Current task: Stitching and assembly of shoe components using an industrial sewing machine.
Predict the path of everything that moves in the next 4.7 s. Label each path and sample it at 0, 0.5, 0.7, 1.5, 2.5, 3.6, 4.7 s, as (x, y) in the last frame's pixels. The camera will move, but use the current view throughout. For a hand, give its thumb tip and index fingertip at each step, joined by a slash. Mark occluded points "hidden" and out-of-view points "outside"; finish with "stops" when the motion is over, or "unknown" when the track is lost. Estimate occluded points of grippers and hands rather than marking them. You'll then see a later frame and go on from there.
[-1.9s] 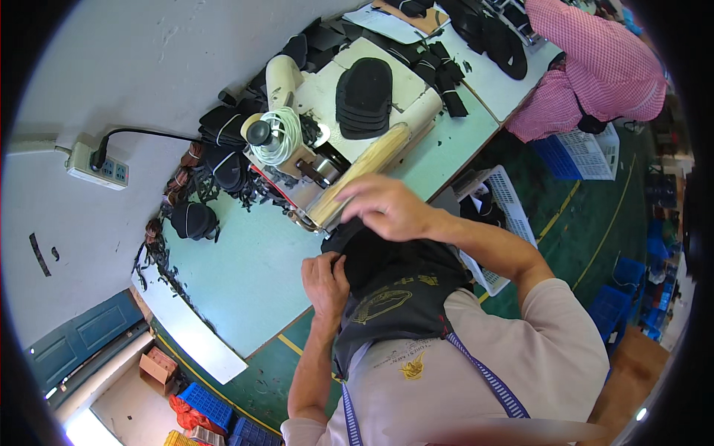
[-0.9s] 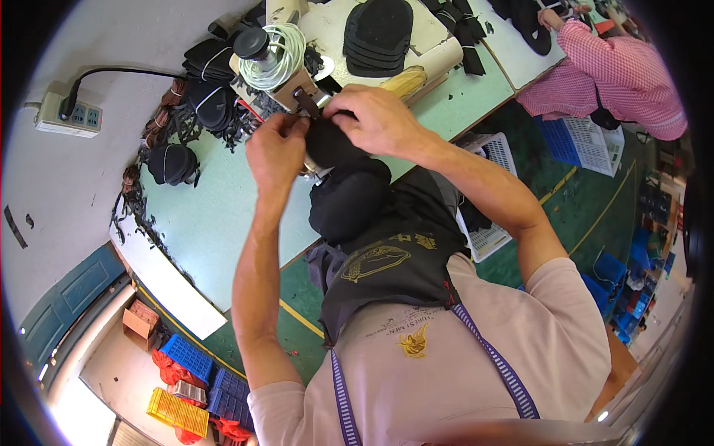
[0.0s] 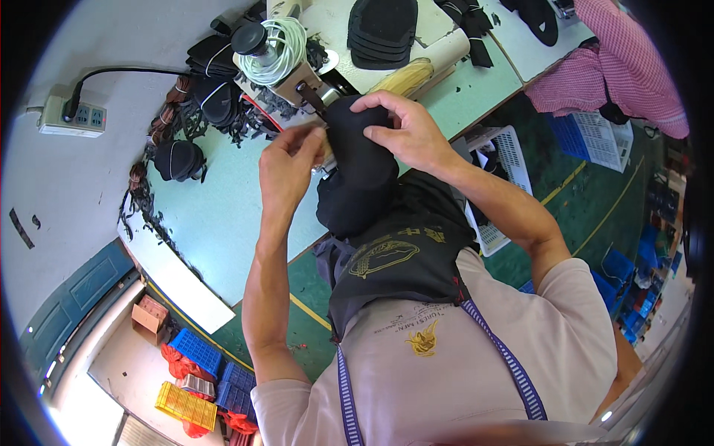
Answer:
black rounded shoe piece: (359, 139) (328, 155) (357, 119) (383, 29) (383, 29) (383, 29) hidden
black rounded shoe piece: hidden hidden hidden (353, 194) (343, 180) (352, 145) (387, 27)
left hand: (319, 131)/(317, 131) (313, 119)/(305, 119) (307, 126)/(303, 126) (311, 185)/(306, 176) (324, 209)/(319, 190) (316, 118)/(309, 121) (320, 185)/(317, 175)
right hand: (367, 131)/(355, 111) (347, 137)/(338, 122) (377, 77)/(368, 54) (366, 155)/(354, 148) (389, 191)/(397, 197) (359, 115)/(348, 98) (357, 183)/(346, 184)

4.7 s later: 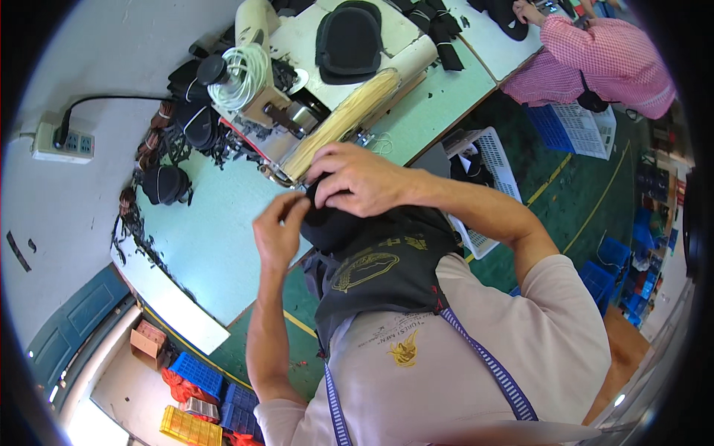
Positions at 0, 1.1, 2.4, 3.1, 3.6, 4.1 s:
black rounded shoe piece: (331, 214) (323, 173) (324, 73) (347, 44) stops
black rounded shoe piece: hidden hidden hidden (322, 187) (319, 149) (321, 175)
left hand: (299, 202)/(295, 192) (284, 158)/(282, 154) (287, 176)/(282, 176) (290, 171)/(289, 164) (286, 134)/(277, 137) (285, 156)/(283, 153)
right hand: (332, 197)/(322, 199) (329, 164)/(316, 156) (360, 69)/(352, 44) (330, 180)/(314, 174) (322, 128)/(314, 122) (332, 168)/(316, 158)

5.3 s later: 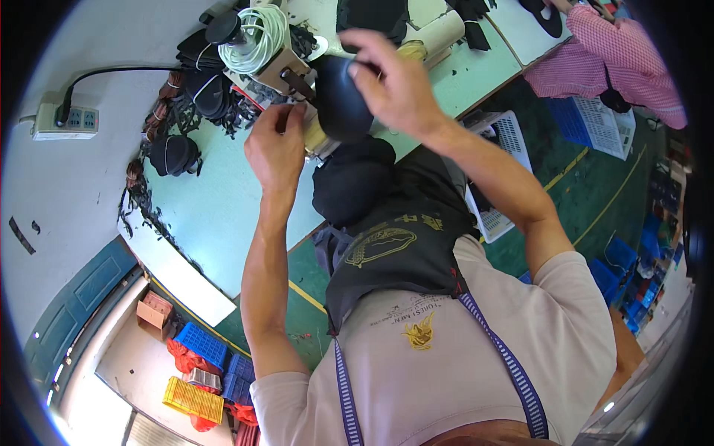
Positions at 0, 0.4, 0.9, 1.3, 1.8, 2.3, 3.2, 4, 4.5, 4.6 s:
black rounded shoe piece: (343, 100) (372, 23) (372, 23) (372, 23) (372, 23) (372, 23) hidden hidden hidden hidden
black rounded shoe piece: hidden (350, 189) (339, 137) (345, 106) (338, 147) (341, 154) (373, 22) stops
black rounded shoe piece: hidden hidden hidden hidden hidden hidden (347, 191) (350, 191) (337, 133) (335, 134)
left hand: (299, 110)/(292, 112) (326, 194)/(316, 180) (299, 116)/(297, 115) (306, 107)/(300, 109) (296, 117)/(290, 114) (309, 123)/(307, 122) (320, 197)/(311, 189) (321, 176)/(312, 172) (302, 116)/(296, 117) (300, 111)/(291, 112)
right hand: (356, 74)/(345, 46) (397, 81)/(379, 80) (348, 117)/(335, 108) (354, 91)/(342, 82) (339, 125)/(329, 115) (345, 140)/(333, 117) (390, 89)/(370, 89) (350, 164)/(335, 165) (343, 109)/(334, 105) (339, 110)/(330, 104)

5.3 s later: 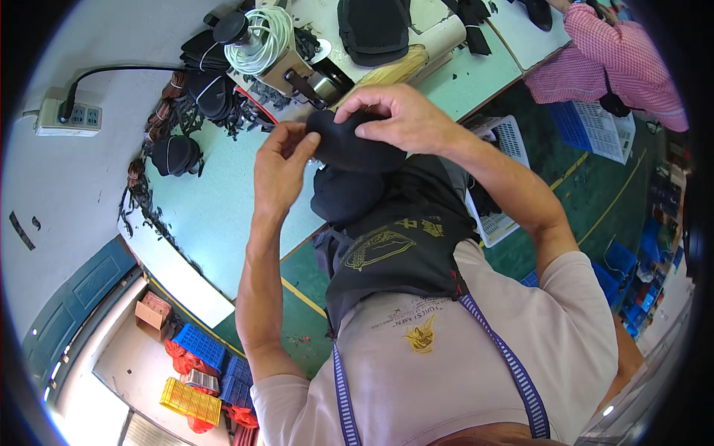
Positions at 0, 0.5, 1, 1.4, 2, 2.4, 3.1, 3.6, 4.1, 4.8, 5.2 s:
black rounded shoe piece: (351, 143) (352, 116) (304, 151) (372, 24) (375, 14) (375, 14) (375, 14) (375, 14) (375, 14) hidden hidden
black rounded shoe piece: hidden hidden hidden hidden (351, 192) (336, 139) (344, 145) (356, 120) (308, 151) (374, 18) (374, 18)
black rounded shoe piece: hidden hidden hidden hidden hidden hidden hidden hidden hidden (343, 194) (341, 154)
left hand: (313, 131)/(308, 124) (307, 116)/(303, 113) (295, 114)/(288, 113) (298, 151)/(294, 151) (317, 186)/(310, 180) (299, 117)/(293, 117) (303, 130)/(299, 123) (307, 116)/(304, 116) (295, 114)/(287, 115) (319, 202)/(309, 193) (306, 135)/(307, 131)
right hand: (359, 129)/(341, 118) (360, 112)/(348, 99) (329, 143)/(319, 132) (409, 37)/(397, 6) (357, 154)/(344, 158) (342, 120)/(333, 114) (347, 137)/(334, 124) (362, 112)/(351, 96) (332, 138)/(322, 127) (397, 85)/(379, 83) (349, 144)/(337, 138)

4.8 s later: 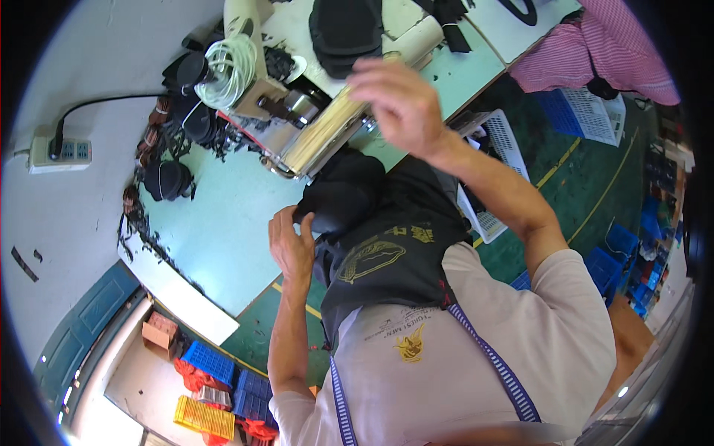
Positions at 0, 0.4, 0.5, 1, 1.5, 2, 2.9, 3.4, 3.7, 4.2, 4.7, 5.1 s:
black rounded shoe piece: (334, 205) (328, 167) (326, 155) (336, 126) (321, 161) (331, 160) (349, 30) (353, 23) stops
black rounded shoe piece: hidden hidden hidden hidden hidden hidden (340, 204) (328, 165) (320, 151) (337, 153) (339, 142) (292, 168)
left hand: (311, 215)/(300, 206) (291, 152)/(292, 146) (287, 136)/(283, 135) (294, 136)/(288, 134) (281, 140)/(276, 136) (294, 143)/(294, 141) (314, 211)/(301, 197) (292, 152)/(294, 148) (281, 132)/(275, 133) (295, 147)/(293, 141) (293, 135)/(290, 134) (281, 132)/(273, 131)
right hand: (377, 94)/(357, 94) (334, 157)/(321, 153) (329, 135)/(318, 128) (347, 115)/(329, 105) (324, 145)/(313, 135) (335, 151)/(320, 130) (402, 40)/(378, 28) (332, 153)/(316, 148) (324, 130)/(314, 123) (342, 148)/(325, 137) (342, 133)/(325, 114) (316, 162)/(307, 151)

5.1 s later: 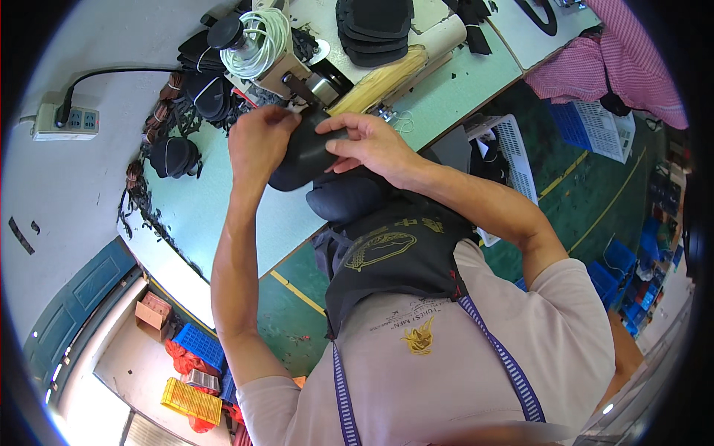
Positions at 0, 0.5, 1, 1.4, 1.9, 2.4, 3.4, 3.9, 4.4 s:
black rounded shoe piece: (303, 153) (383, 18) (375, 20) (375, 20) (375, 20) (375, 20) hidden hidden hidden
black rounded shoe piece: hidden (348, 192) (349, 191) (338, 140) (354, 115) (348, 135) (381, 23) (381, 15) (381, 15)
black rounded shoe piece: hidden hidden hidden hidden hidden hidden hidden (354, 195) (336, 139)
left hand: (296, 116)/(287, 115) (318, 188)/(304, 175) (319, 180)/(313, 175) (299, 125)/(298, 122) (313, 120)/(305, 118) (306, 109)/(298, 107) (302, 155)/(297, 151) (328, 182)/(321, 174) (298, 115)/(291, 116)
right hand: (330, 147)/(321, 136) (424, 32)/(401, 10) (354, 156)/(340, 163) (345, 125)/(332, 116) (367, 103)/(351, 92) (352, 115)/(341, 107) (414, 35)/outside (363, 139)/(348, 143) (338, 118)/(331, 113)

